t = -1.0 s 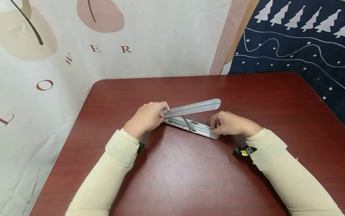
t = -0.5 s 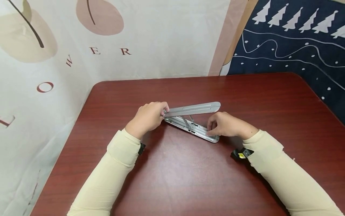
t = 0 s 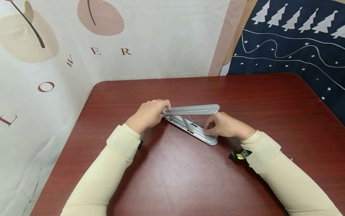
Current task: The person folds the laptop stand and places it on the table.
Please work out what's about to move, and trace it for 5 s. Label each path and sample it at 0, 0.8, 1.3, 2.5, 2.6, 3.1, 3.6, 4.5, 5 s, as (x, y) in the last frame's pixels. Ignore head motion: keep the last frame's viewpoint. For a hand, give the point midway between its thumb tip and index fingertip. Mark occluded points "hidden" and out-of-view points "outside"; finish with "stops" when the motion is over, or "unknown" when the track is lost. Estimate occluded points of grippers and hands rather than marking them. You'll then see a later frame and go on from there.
silver folding laptop stand: (190, 121) (191, 122) (190, 123) (187, 127) (187, 128) (188, 130) (188, 131) stops
left hand: (161, 113) (164, 108) (165, 107) (168, 107) (168, 107) (171, 107) (173, 108) (174, 110) (171, 114)
right hand: (201, 134) (199, 136) (196, 139) (191, 147) (191, 148) (190, 151) (190, 153) (190, 152) (194, 130)

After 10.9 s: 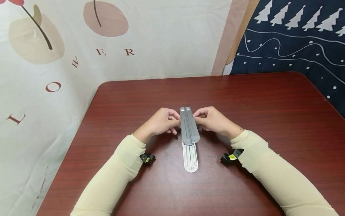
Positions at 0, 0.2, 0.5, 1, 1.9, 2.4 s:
left hand: (176, 123) (176, 123) (178, 124) (177, 128) (176, 132) (175, 134)
right hand: (187, 121) (187, 121) (188, 121) (188, 125) (190, 131) (191, 132)

